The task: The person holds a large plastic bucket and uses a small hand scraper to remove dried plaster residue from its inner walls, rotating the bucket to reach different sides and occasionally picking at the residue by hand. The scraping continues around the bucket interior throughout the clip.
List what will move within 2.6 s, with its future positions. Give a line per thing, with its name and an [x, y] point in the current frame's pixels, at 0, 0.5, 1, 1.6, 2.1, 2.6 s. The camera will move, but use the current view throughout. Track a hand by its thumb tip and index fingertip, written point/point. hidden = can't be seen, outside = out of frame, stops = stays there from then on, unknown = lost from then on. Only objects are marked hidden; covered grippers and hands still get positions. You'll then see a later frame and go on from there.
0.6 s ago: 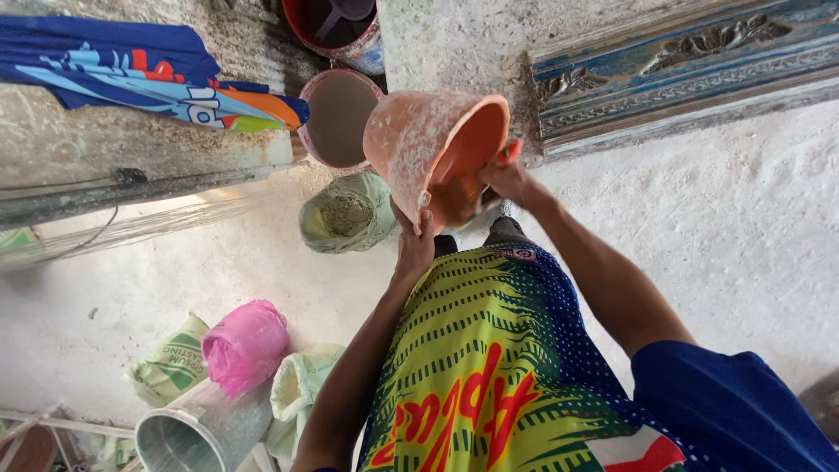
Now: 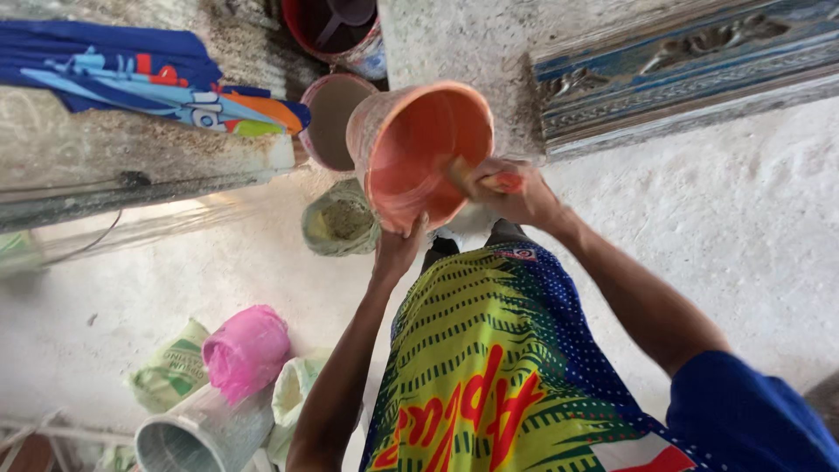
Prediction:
orange plastic bucket: [419, 155] [441, 158] [441, 153] [426, 165] [438, 164] [456, 142]
small hand scraper with orange handle: [482, 181] [471, 171] [496, 162] [453, 206] [480, 151] [527, 156]
left hand: [421, 208]/[383, 187] [424, 215]/[383, 193] [423, 212]/[379, 192] [413, 213]/[368, 190] [421, 222]/[384, 202] [422, 197]/[394, 175]
right hand: [471, 186]/[472, 179] [439, 164]/[439, 161] [490, 174]/[487, 177] [455, 201]/[437, 194] [463, 160]/[463, 153] [514, 163]/[517, 157]

